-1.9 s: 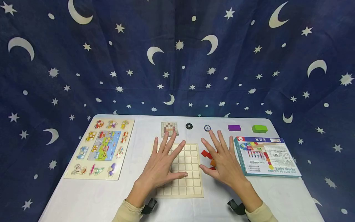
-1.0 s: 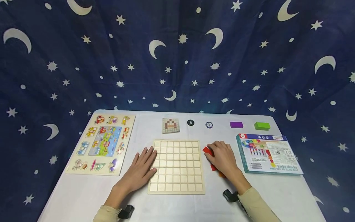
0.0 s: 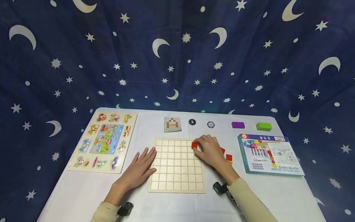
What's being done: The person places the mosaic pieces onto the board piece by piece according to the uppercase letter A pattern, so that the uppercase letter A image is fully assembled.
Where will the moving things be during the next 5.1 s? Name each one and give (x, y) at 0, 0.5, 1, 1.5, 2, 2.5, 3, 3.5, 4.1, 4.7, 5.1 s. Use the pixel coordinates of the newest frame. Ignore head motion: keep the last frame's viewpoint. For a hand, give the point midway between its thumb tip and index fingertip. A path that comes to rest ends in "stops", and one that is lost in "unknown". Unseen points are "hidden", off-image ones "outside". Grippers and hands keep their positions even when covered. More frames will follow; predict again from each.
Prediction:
red square tile: (195, 145) (180, 143) stops
red square tile: hidden (222, 151) (222, 151) (222, 150) (222, 149) (221, 146) (191, 147) (185, 148) stops
right hand: (196, 146) (180, 144) (181, 143) (213, 149) (223, 149) (221, 147) (192, 147) (186, 149) (185, 149) (212, 152) (214, 152)

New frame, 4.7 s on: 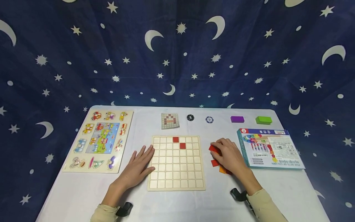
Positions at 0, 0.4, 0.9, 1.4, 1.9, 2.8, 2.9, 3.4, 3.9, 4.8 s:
red square tile: (212, 148) (213, 148) (208, 147) (190, 151) stops
red square tile: (218, 150) (218, 150) (218, 150) (218, 150) (218, 150) (220, 148) (220, 148) (211, 150) (193, 158) (190, 159)
right hand: (212, 148) (213, 148) (208, 148) (191, 152) (192, 153) (221, 149) (221, 149) (211, 151) (193, 159) (190, 160)

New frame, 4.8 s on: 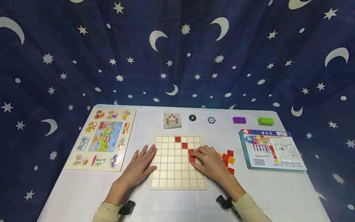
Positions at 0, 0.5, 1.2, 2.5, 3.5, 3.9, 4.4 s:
red square tile: (230, 153) (230, 152) (230, 152) (196, 164) (192, 166) stops
right hand: (192, 160) (218, 155) (233, 153) (198, 165) (200, 163) (222, 155) (226, 157)

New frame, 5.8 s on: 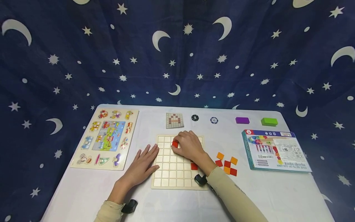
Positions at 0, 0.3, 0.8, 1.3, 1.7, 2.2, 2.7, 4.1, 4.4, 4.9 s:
red square tile: (219, 163) (219, 163) (219, 163) (219, 163) (220, 163) (208, 156) (171, 151) (167, 151) stops
right hand: (176, 144) (173, 145) (186, 146) (218, 161) (220, 165) (208, 157) (172, 152) (225, 163) (232, 167) (231, 164)

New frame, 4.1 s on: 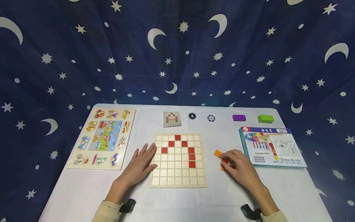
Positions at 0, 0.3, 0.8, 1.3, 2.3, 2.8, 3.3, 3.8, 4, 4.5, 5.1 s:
red square tile: (225, 160) (225, 160) (225, 160) (225, 159) (170, 155) (164, 157) stops
red square tile: (231, 169) (231, 169) (231, 169) (231, 169) (231, 169) (231, 169) (231, 169) (230, 169) (231, 168) (226, 164) (175, 163)
right hand: (222, 161) (229, 164) (228, 161) (226, 161) (171, 156) (164, 158) (197, 157) (230, 169) (232, 170) (226, 166) (175, 163)

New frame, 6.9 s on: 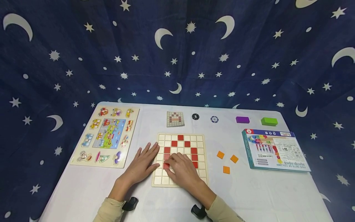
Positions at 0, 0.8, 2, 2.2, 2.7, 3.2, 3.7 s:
orange square tile: (220, 155) (220, 155) (220, 155) (220, 155) (220, 155) (212, 153) (204, 152)
right hand: (166, 166) (167, 166) (168, 164) (168, 165) (168, 166) (213, 152) (204, 153)

